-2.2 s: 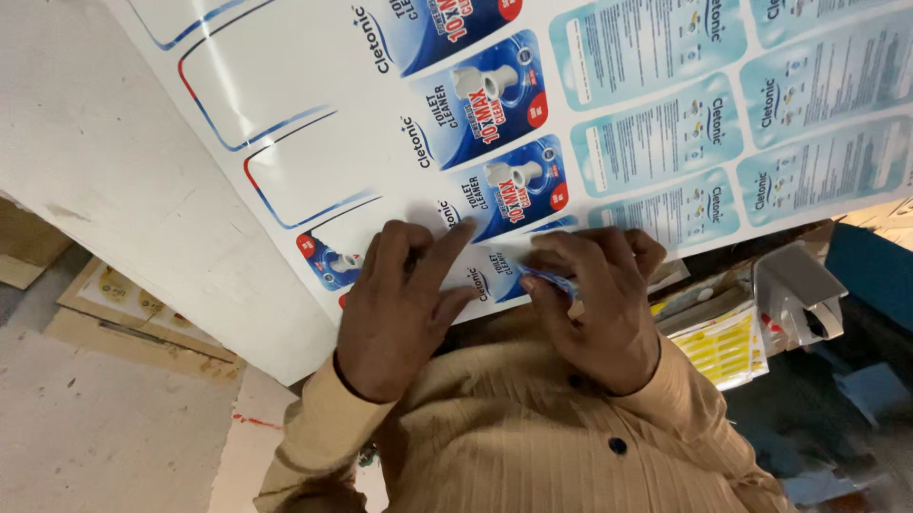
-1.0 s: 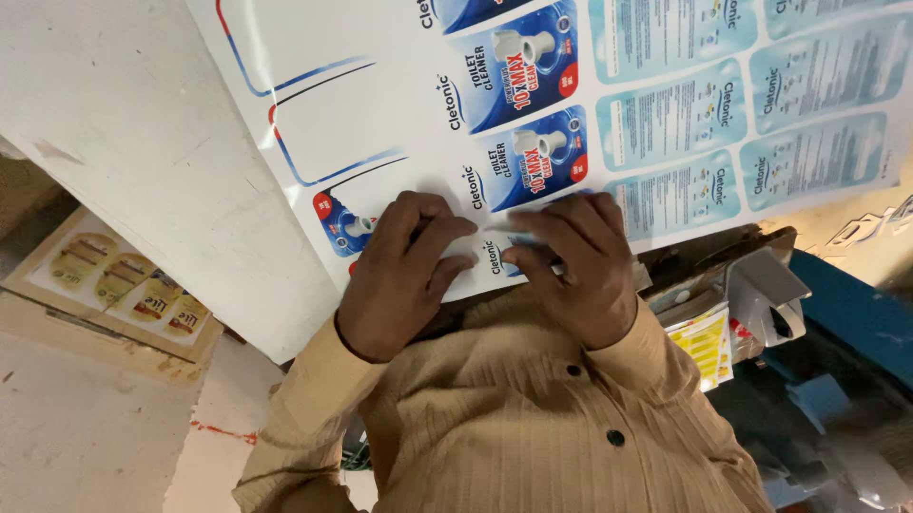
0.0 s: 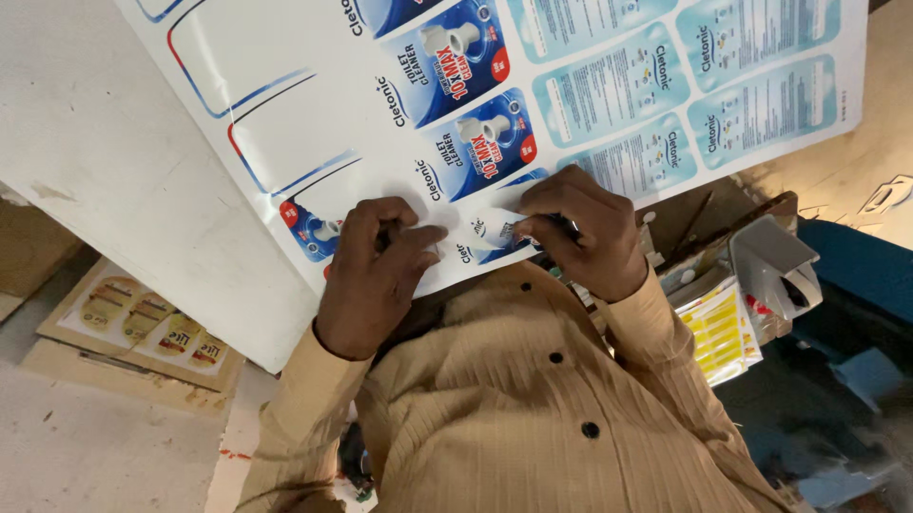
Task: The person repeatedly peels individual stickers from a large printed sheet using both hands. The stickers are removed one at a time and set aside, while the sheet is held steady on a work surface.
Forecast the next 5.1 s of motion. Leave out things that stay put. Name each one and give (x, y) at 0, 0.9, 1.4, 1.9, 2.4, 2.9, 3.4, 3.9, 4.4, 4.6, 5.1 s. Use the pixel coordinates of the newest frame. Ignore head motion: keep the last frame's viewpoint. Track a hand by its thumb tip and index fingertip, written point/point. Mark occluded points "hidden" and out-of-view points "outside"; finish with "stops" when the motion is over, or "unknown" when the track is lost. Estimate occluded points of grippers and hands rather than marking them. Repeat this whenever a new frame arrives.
large printed sticker sheet: (514, 50) (505, 49) (514, 51) (527, 59) (521, 65) (494, 64) (514, 58) (519, 55) (534, 58) stops
dark blue toilet cleaner sticker: (499, 228) (661, 218) (618, 198) stops
left hand: (433, 259)/(436, 231) (493, 276)/(496, 240) (516, 264)/(528, 235) (539, 259)/(539, 243) (518, 252)/(514, 250) (471, 220)/(489, 194) (507, 252)/(527, 243) (533, 251)/(540, 237) (539, 249)/(545, 233) (542, 246)/(539, 237) (545, 244)/(561, 228)
right hand: (524, 222)/(527, 207) (702, 175)/(719, 145) (556, 241)/(534, 219) (534, 260)/(525, 247) (518, 262)/(514, 257) (531, 245)/(515, 239) (538, 243)/(519, 236) (542, 239)/(525, 234) (554, 248)/(544, 241) (548, 245)/(538, 235) (548, 238)/(535, 225)

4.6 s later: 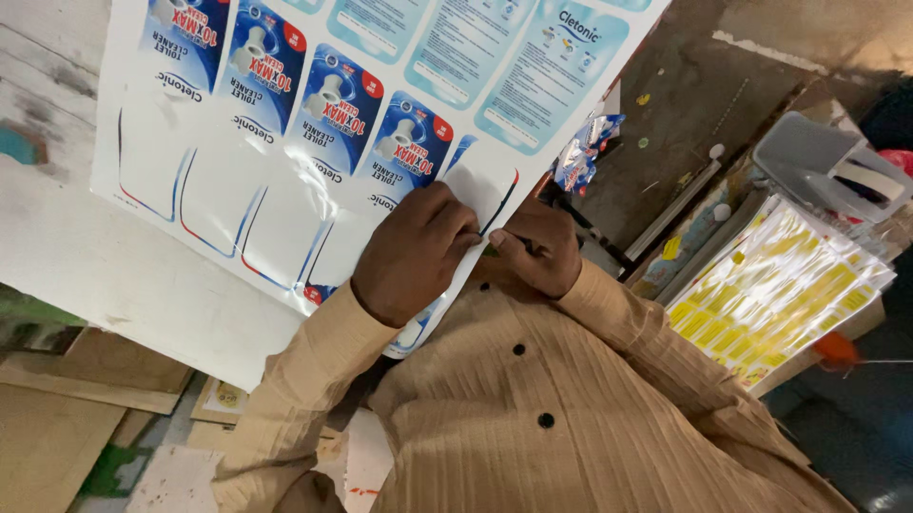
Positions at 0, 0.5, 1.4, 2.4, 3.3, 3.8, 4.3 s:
large printed sticker sheet: (379, 86) (380, 82) (366, 92) (351, 106) outside stops
left hand: (476, 239)/(466, 232) (476, 237)/(481, 217) (440, 232)/(437, 229) (436, 202)/(430, 200) (498, 268)/(491, 178) (505, 187)/(492, 114) (507, 165)/(495, 125)
right hand: (496, 234)/(488, 227) (499, 227)/(487, 218) (491, 224)/(484, 220) (472, 285)/(445, 262) (517, 253)/(530, 200) (601, 153)/(662, 96) (557, 190)/(547, 163)

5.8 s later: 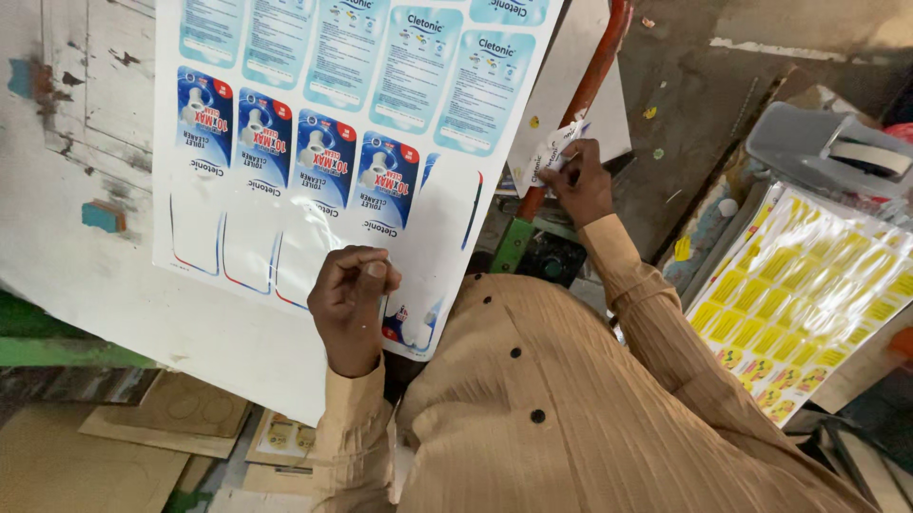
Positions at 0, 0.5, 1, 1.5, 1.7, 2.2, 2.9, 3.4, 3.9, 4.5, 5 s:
large printed sticker sheet: (340, 125) (334, 122) (341, 166) (334, 173) (330, 172) (334, 168) (331, 158) (308, 151) (294, 148) (292, 136) (284, 133)
light blue Cletonic sticker: (485, 93) (485, 93) (485, 93) (485, 93) (485, 93) (485, 93) (472, 172) (440, 178) (435, 162) (427, 160) (443, 154)
left hand: (379, 264)/(381, 257) (458, 264)/(450, 222) (409, 299)/(395, 268) (461, 253)/(444, 232) (459, 256)/(446, 237) (470, 240)/(457, 228) (455, 207)/(446, 204) (423, 179)/(399, 164) (351, 159)/(344, 149) (423, 231)/(416, 184) (418, 214)/(402, 161)
right hand: (520, 151)/(560, 124) (540, 131)/(566, 96) (504, 216)/(487, 218) (489, 250)/(472, 244) (489, 245)/(477, 251) (496, 232)/(483, 234) (492, 212)/(487, 220) (432, 196)/(428, 166) (429, 190)/(435, 173) (423, 177)/(422, 164) (444, 165)/(443, 158)

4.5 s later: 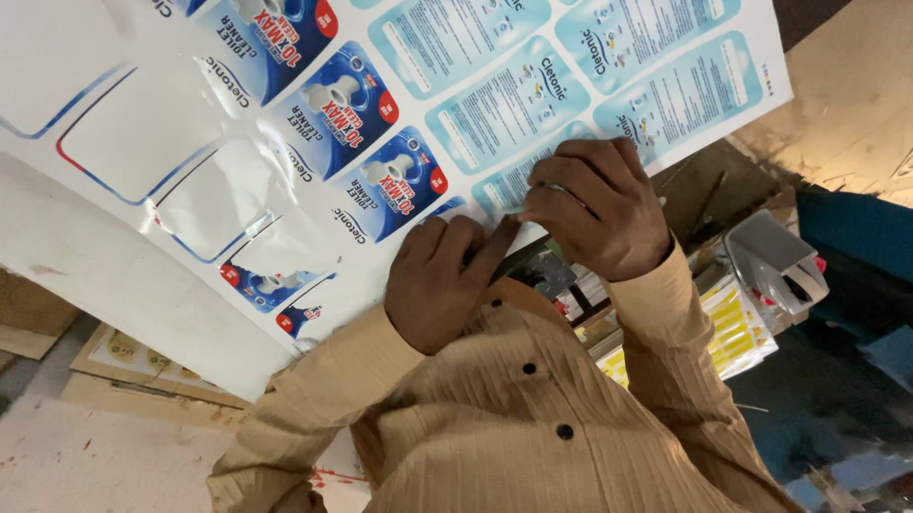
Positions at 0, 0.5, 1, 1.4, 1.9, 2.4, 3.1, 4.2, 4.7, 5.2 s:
large printed sticker sheet: (385, 88) (375, 81) (383, 73) (388, 71) (388, 71) (391, 70) (398, 77) (390, 91) stops
light blue Cletonic sticker: (521, 182) (541, 184) (558, 179) (569, 174) (569, 174) (571, 181) (577, 171) (545, 185) (522, 182) (519, 184)
left hand: (488, 259)/(514, 215) (492, 241)/(510, 183) (521, 220)/(532, 159) (530, 226)/(547, 161) (535, 227)/(556, 161) (539, 227)/(574, 164) (556, 162)/(562, 139) (495, 251)/(503, 237) (453, 186)/(468, 166) (462, 190)/(471, 170)
right hand: (521, 207)/(535, 200) (547, 204)/(561, 205) (577, 197)/(584, 202) (578, 200)/(601, 207) (581, 215)/(599, 220) (596, 224)/(604, 224) (623, 218)/(620, 216) (533, 235)/(541, 202) (509, 193)/(517, 193) (522, 194)/(524, 196)

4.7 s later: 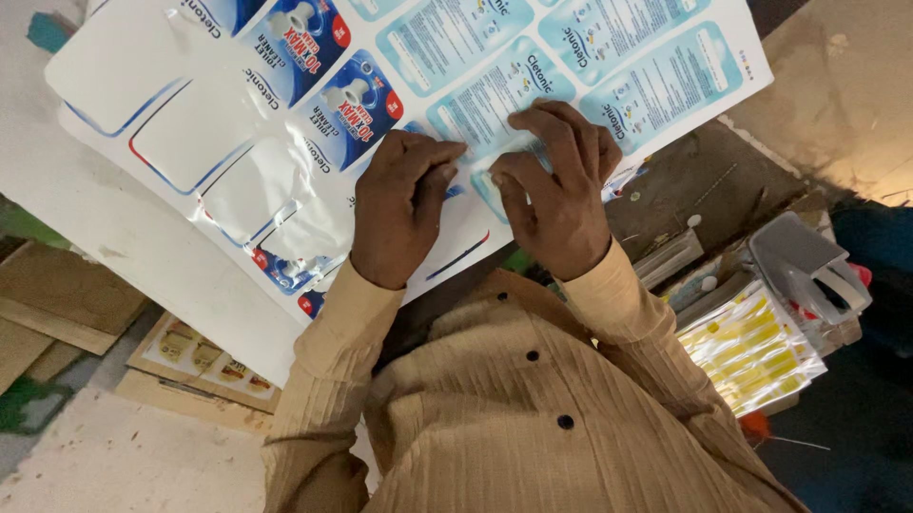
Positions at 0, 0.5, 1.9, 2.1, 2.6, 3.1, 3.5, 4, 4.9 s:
light blue Cletonic sticker: (516, 168) (512, 170) (552, 168) (554, 170) (560, 177) (543, 180) (533, 179) (614, 298) hidden
left hand: (446, 167)/(458, 147) (455, 172)/(461, 151) (545, 134)/(522, 178) (562, 154)/(520, 172) (545, 170)/(538, 164) (522, 168)/(518, 166) (486, 210)/(495, 166) (582, 333)/(622, 294) (510, 229)/(499, 233)
right hand: (499, 173)/(505, 172) (512, 175)/(512, 174) (650, 169)/(652, 124) (632, 118)/(660, 58) (608, 118)/(626, 43) (601, 116)/(618, 56) (633, 210)/(642, 181) (574, 289)/(617, 234) (637, 192)/(615, 173)

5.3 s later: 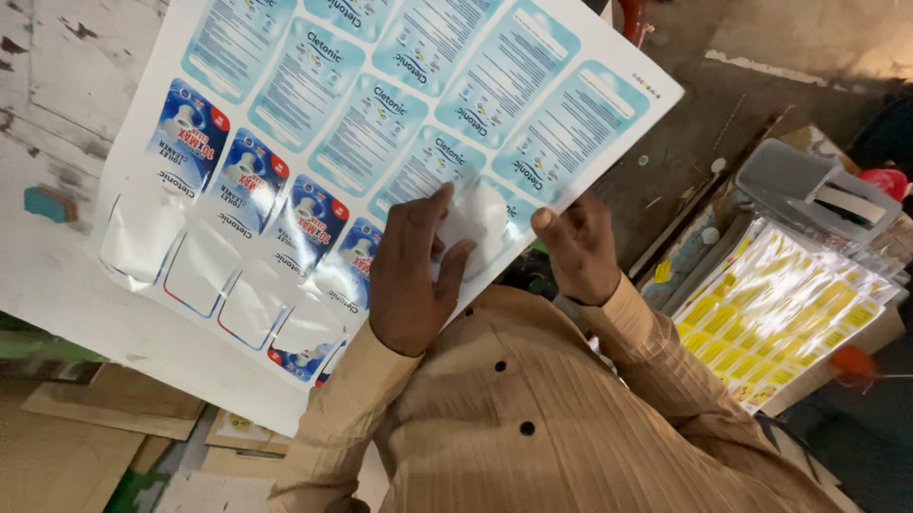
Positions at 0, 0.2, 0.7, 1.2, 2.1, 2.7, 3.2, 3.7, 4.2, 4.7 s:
large printed sticker sheet: (340, 182) (356, 189) (353, 205) (351, 203) (351, 106) (356, 140) (376, 154) (381, 152) (374, 148) (376, 143)
left hand: (469, 247)/(449, 188) (479, 259)/(480, 207) (485, 229)/(487, 220) (476, 237)/(483, 224) (355, 226)/(360, 205) (475, 300)/(469, 283) (466, 304)/(453, 299) (441, 307)/(436, 308) (443, 306)/(430, 290) (442, 298)/(441, 280)
right hand: (533, 210)/(528, 208) (545, 215)/(531, 194) (546, 240)/(536, 205) (544, 228)/(528, 194) (583, 257)/(556, 262) (502, 280)/(490, 286) (484, 299)/(471, 300) (468, 299)/(463, 306) (471, 284)/(470, 290) (494, 251)/(490, 258)

